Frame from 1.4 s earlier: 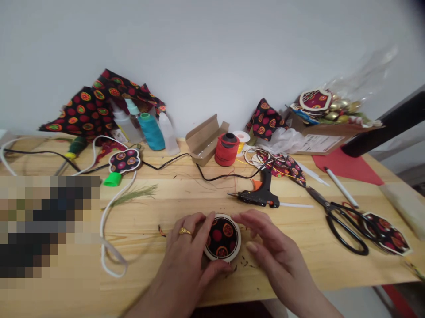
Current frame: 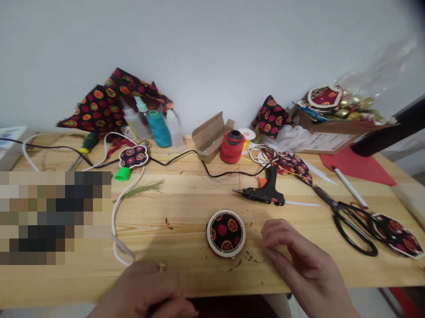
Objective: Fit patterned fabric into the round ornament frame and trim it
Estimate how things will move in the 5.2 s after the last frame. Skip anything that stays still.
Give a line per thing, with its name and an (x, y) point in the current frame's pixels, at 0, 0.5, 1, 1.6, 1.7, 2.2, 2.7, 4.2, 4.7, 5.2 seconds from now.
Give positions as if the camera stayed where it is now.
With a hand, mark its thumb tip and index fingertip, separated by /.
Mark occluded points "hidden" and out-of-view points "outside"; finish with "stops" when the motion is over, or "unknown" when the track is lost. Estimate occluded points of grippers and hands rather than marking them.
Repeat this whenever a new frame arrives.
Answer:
right hand: (270, 252)/(270, 260) (234, 254)/(235, 213) (236, 248)/(232, 213) (238, 245)/(235, 212) (238, 245)/(234, 212) (238, 245)/(234, 211) (237, 246)/(234, 212) (236, 248)/(235, 211) (235, 248)/(234, 211) (234, 259)/(232, 223)

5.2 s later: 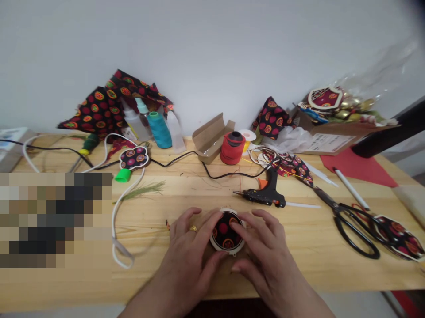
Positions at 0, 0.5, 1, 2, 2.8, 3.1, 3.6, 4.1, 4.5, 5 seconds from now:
left hand: (214, 246)/(220, 216) (211, 247)/(226, 235) (212, 249)/(229, 238) (214, 250)/(228, 237) (209, 246)/(222, 237) (212, 252)/(226, 239) (212, 251)/(226, 230) (225, 252)/(215, 207) (225, 248)/(216, 208) (223, 245)/(216, 210)
right hand: (234, 261)/(232, 225) (228, 264)/(226, 230) (233, 253)/(230, 226) (234, 254)/(230, 227) (225, 264)/(228, 227) (222, 264)/(224, 226) (230, 259)/(229, 226) (224, 273)/(226, 228) (222, 273)/(224, 229) (227, 261)/(228, 224)

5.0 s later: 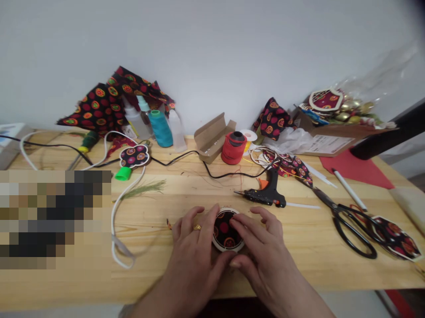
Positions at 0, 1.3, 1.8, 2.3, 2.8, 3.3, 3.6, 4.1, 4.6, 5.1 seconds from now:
left hand: (224, 245)/(218, 209) (222, 244)/(231, 225) (223, 244)/(229, 222) (222, 243)/(218, 208) (219, 252)/(227, 240) (219, 246)/(214, 212) (219, 247)/(212, 212) (218, 245)/(215, 213) (218, 245)/(215, 214) (210, 239)/(211, 212)
right hand: (229, 260)/(230, 224) (231, 215)/(233, 224) (286, 206)/(276, 196) (250, 283)/(240, 268) (256, 243)/(237, 234) (241, 243)/(237, 210) (240, 248)/(233, 210) (239, 246)/(232, 211) (239, 246)/(232, 211) (233, 261)/(236, 208)

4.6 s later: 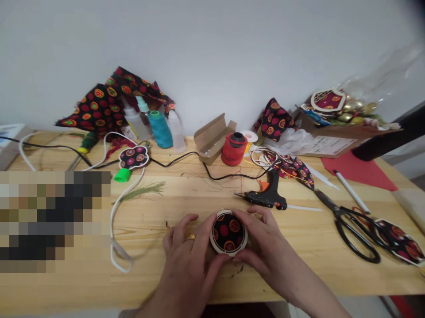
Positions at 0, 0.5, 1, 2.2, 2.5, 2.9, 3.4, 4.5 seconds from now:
round wooden ornament frame with patterned fabric: (228, 232) (228, 233) (227, 233) (238, 258) (240, 264) (233, 261) (227, 263) (213, 252)
left hand: (217, 249)/(215, 217) (210, 243)/(211, 215) (201, 236)/(203, 213) (231, 248)/(243, 230) (233, 252)/(246, 235) (233, 247)/(240, 231) (231, 249)/(229, 223) (220, 232)/(220, 225)
right hand: (239, 250)/(232, 214) (233, 265)/(236, 211) (226, 251)/(235, 203) (249, 244)/(241, 233) (247, 243)/(245, 245) (246, 241)/(243, 244) (243, 246)/(243, 247) unknown

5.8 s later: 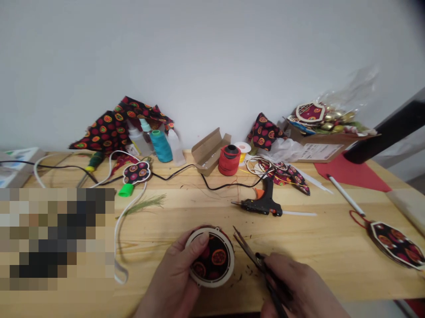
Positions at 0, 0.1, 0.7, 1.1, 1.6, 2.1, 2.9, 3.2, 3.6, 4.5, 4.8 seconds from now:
round wooden ornament frame with patterned fabric: (210, 256) (211, 256) (212, 258) (211, 259) (211, 260) (211, 262) (211, 260) (214, 263) (215, 270) (219, 280) (219, 281)
large black scissors: (267, 275) (267, 275) (267, 277) (267, 278) (267, 278) (269, 276) (272, 272) (269, 276) (267, 275) (274, 283) (274, 285)
left hand: (211, 231)/(213, 231) (212, 233)/(215, 231) (213, 236)/(217, 234) (212, 238)/(215, 234) (211, 239)/(213, 234) (215, 241)/(216, 237) (215, 237)/(216, 234) (218, 241)/(220, 238) (217, 247)/(218, 242) (221, 253)/(222, 253) (222, 254)/(221, 253)

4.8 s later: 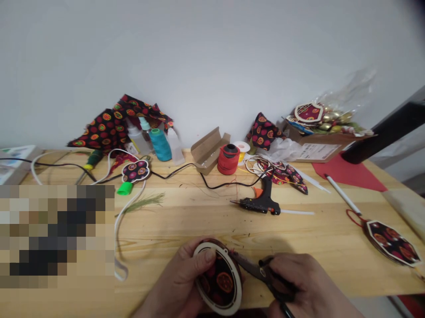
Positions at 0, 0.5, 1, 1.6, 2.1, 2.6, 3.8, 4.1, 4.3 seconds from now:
round wooden ornament frame with patterned fabric: (218, 277) (217, 273) (217, 274) (216, 275) (215, 272) (220, 287) (223, 281) (225, 285) (225, 285)
large black scissors: (272, 281) (270, 282) (271, 283) (272, 285) (274, 273) (281, 249) (280, 277) stops
left hand: (221, 252)/(219, 250) (219, 249)/(220, 248) (218, 249)/(219, 251) (217, 251)/(219, 251) (217, 249)/(217, 252) (225, 269)/(225, 262) (237, 271)/(242, 261) (244, 273)/(248, 272) (244, 279)/(248, 275)
right hand: (272, 308)/(291, 306) (267, 308)/(283, 306) unknown

